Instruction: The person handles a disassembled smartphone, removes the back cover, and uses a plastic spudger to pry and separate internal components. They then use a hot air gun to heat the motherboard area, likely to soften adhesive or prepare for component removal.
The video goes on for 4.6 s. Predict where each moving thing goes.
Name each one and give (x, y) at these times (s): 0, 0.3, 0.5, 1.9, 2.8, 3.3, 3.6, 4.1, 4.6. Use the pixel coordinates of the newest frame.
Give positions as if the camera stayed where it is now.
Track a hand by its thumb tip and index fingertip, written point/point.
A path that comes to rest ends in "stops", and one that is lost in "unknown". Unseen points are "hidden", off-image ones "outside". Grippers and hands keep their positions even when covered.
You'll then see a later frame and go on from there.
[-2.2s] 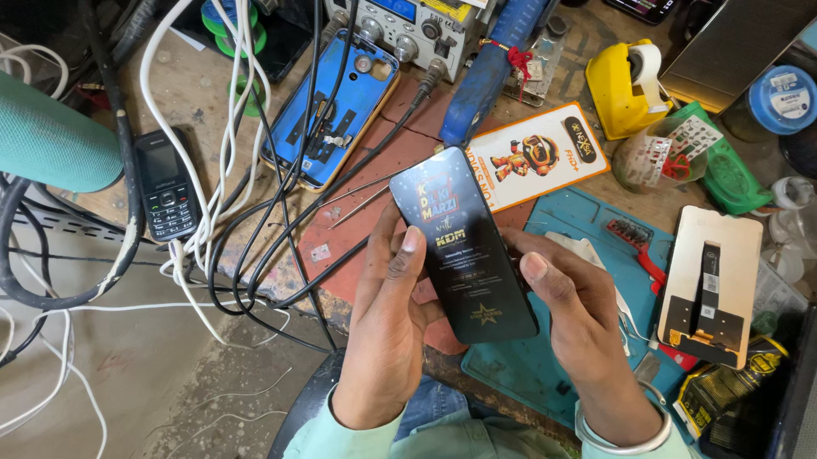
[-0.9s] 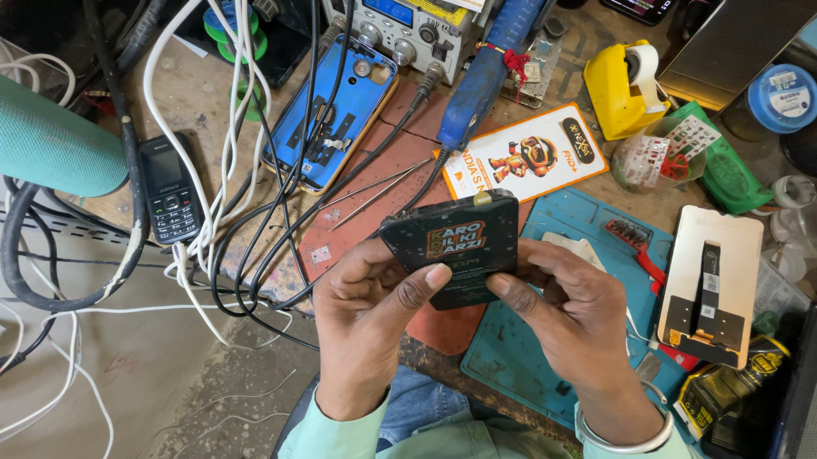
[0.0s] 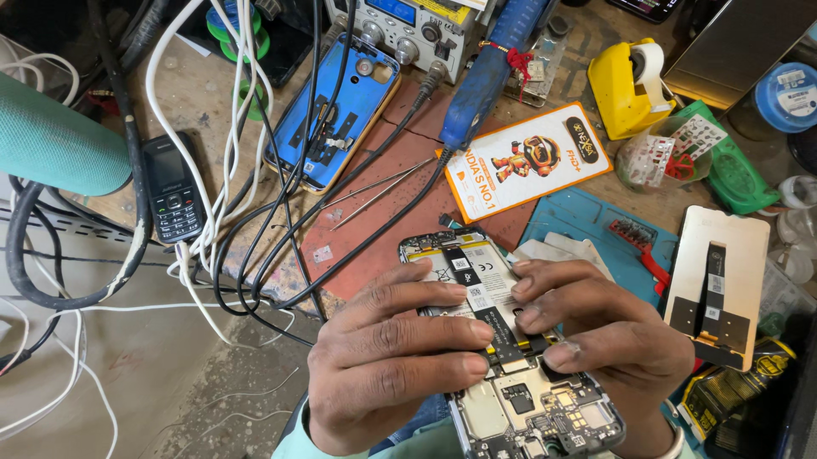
replacement phone screen with black printed front and green back: hidden hidden hidden (467, 316) (469, 310) (470, 310) (481, 297) (464, 316) (465, 317)
opened smartphone chassis with battery and motherboard: (506, 347) (509, 342) (509, 329) hidden hidden hidden hidden hidden hidden
left hand: (464, 381)/(477, 362) (474, 367)/(484, 355) (476, 349)/(474, 320) (460, 284)/(451, 289) (459, 272)/(452, 274) (463, 272)/(459, 268) (478, 303)/(437, 237) (481, 292)/(420, 218) (496, 254)/(446, 265)
right hand: (544, 393)/(553, 352) (557, 377)/(554, 360) (552, 374)/(554, 334) (502, 292)/(490, 269) (500, 281)/(496, 269) (501, 282)/(497, 270) (518, 267)/(504, 256) (502, 291)/(493, 278) (490, 303)/(484, 283)

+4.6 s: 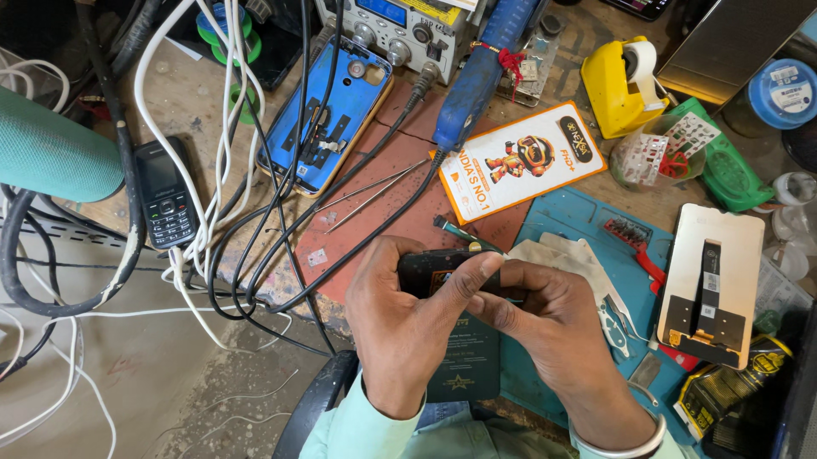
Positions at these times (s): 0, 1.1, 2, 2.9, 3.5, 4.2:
replacement phone screen with black printed front and green back: (457, 321) (473, 312) (459, 324) (490, 286) (505, 268) hidden
left hand: (486, 258)/(438, 269) (347, 244)/(377, 224) (410, 264)/(414, 277) (454, 329)/(409, 279) (533, 330)/(491, 255) (372, 268)/(437, 223)
right hand: (483, 306)/(477, 286) (505, 275)/(492, 265) (489, 293)/(482, 275) (523, 258)/(517, 247) (542, 256)/(536, 245) (585, 266)/(553, 246)

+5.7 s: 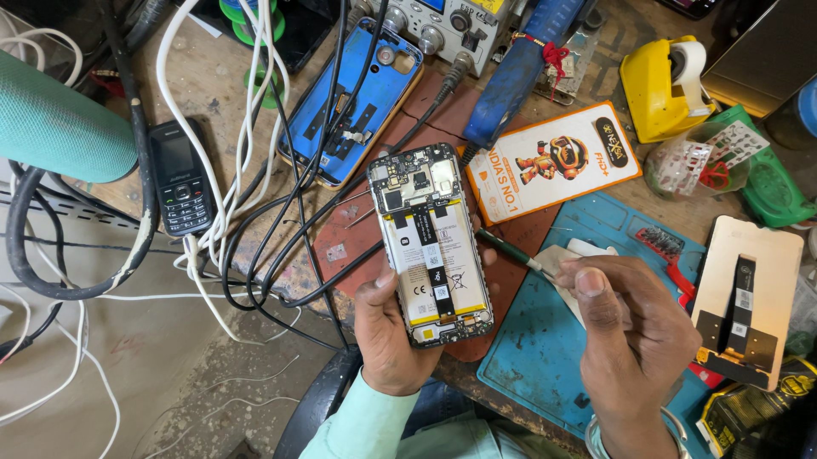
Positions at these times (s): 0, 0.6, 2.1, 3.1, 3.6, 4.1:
replacement phone screen with black printed front and green back: hidden hidden (440, 242) (441, 245) (435, 270) (441, 288)
opened smartphone chassis with battery and motherboard: (430, 245) (425, 244) hidden hidden (449, 256) (452, 274)
left hand: (386, 271)/(446, 225) (367, 249)/(441, 212) (420, 216)/(416, 198) (421, 226)/(420, 210) (397, 253)/(405, 230) (405, 274)/(423, 244)
right hand: (590, 274)/(576, 269) (527, 308)/(538, 279) (497, 297)/(509, 263) (521, 291)/(510, 266) (566, 282)/(471, 285) (533, 313)/(456, 316)

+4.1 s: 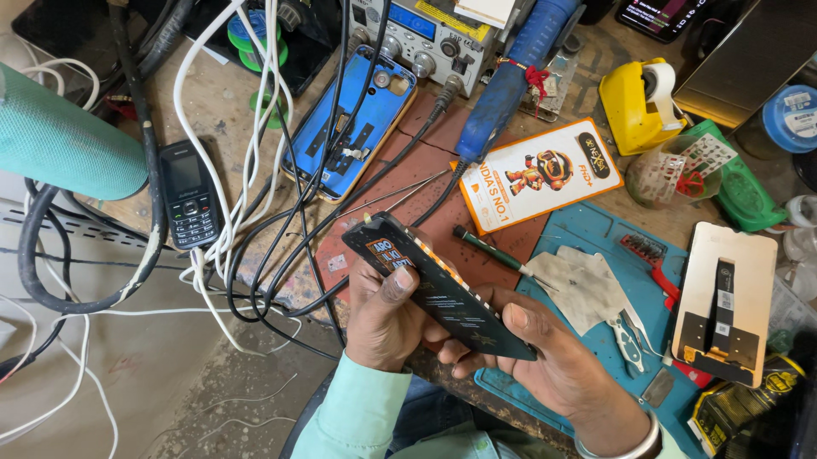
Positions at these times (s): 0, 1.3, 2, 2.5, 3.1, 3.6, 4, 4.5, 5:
opened smartphone chassis with battery and motherboard: (447, 274) (455, 291) (504, 341) (509, 343) (438, 264) (437, 267) (440, 272) stops
left hand: (404, 274)/(419, 248) (413, 264)/(485, 249) (458, 300)/(528, 305) (459, 300)/(538, 310) (375, 243)/(458, 215) (378, 241)/(464, 235) stops
right hand: (521, 307)/(452, 316) (621, 346)/(598, 239) (584, 364)/(639, 244) (588, 348)/(638, 243) (511, 308)/(532, 260) (490, 336)/(501, 297) (497, 356)/(483, 318) (495, 367)/(482, 337) (503, 372)/(481, 335)

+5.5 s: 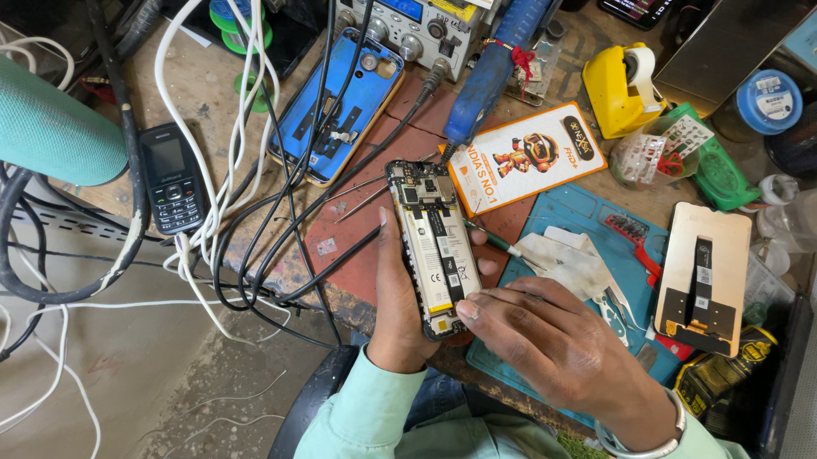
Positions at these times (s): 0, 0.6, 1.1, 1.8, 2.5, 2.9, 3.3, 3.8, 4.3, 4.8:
replacement phone screen with black printed front and green back: hidden hidden hidden hidden hidden hidden (360, 258) (340, 238) (294, 253) (295, 262)
opened smartphone chassis with battery and motherboard: (433, 249) (445, 261) (448, 254) (437, 246) (408, 240) (404, 235) (418, 219) (483, 207) (515, 222) (467, 256)
left hand: (376, 218)/(458, 213) (381, 225)/(476, 213) (387, 224)/(472, 211) (370, 224)/(462, 209) (334, 249)/(434, 203) (330, 250)/(422, 194) (323, 256)/(343, 202) (269, 261)/(341, 184) (217, 291)/(285, 195) (215, 303)/(263, 196)
right hand: (492, 338)/(472, 304) (538, 223)/(545, 117) (522, 219)/(536, 102) (545, 198)/(567, 89) (434, 345)/(515, 231) (439, 333)/(524, 237) (460, 331)/(557, 232) (535, 350)/(678, 235) (533, 334)/(659, 234) (469, 327)/(538, 267)

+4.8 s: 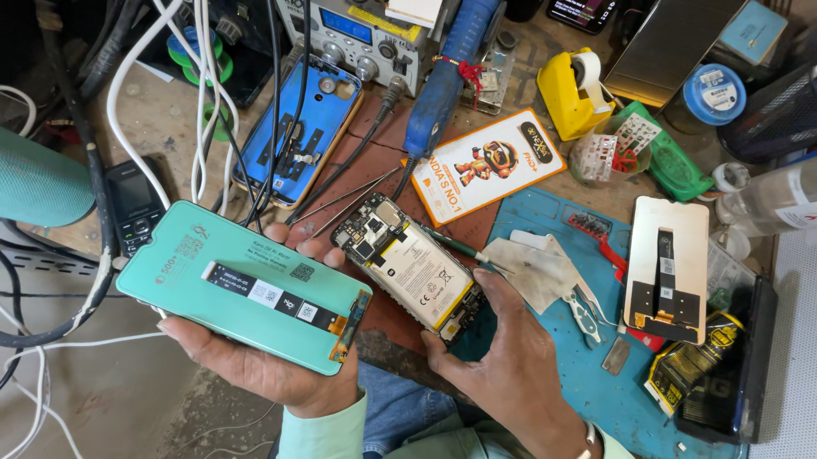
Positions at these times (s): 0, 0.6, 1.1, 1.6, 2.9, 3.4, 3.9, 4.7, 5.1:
replacement phone screen with black printed front and green back: (245, 288) (273, 291) (363, 281) (459, 269) (451, 269) (492, 246) (483, 243) (535, 227) (536, 219)
opened smartphone chassis with battery and motherboard: (411, 269) (417, 258) (435, 227) stops
black and yellow LCD packaging box: hidden hidden hidden hidden hidden (251, 249) (363, 293) (371, 328) (398, 325)
left hand: (160, 336)/(212, 226) (179, 326)/(245, 222) (272, 276)/(338, 213) (141, 105)/(93, 49) (10, 46)/outside (138, 214)/(131, 197) (198, 318)/(205, 234) (440, 346)/(378, 254) (480, 335)/(416, 250)
right hand: (430, 337)/(488, 273) (434, 327)/(478, 264) (476, 370)/(454, 271) (467, 324)/(459, 269) (463, 321)/(453, 264) (489, 304)/(486, 243) (481, 297)/(480, 242) (519, 251)/(514, 221) (545, 239)/(535, 212)

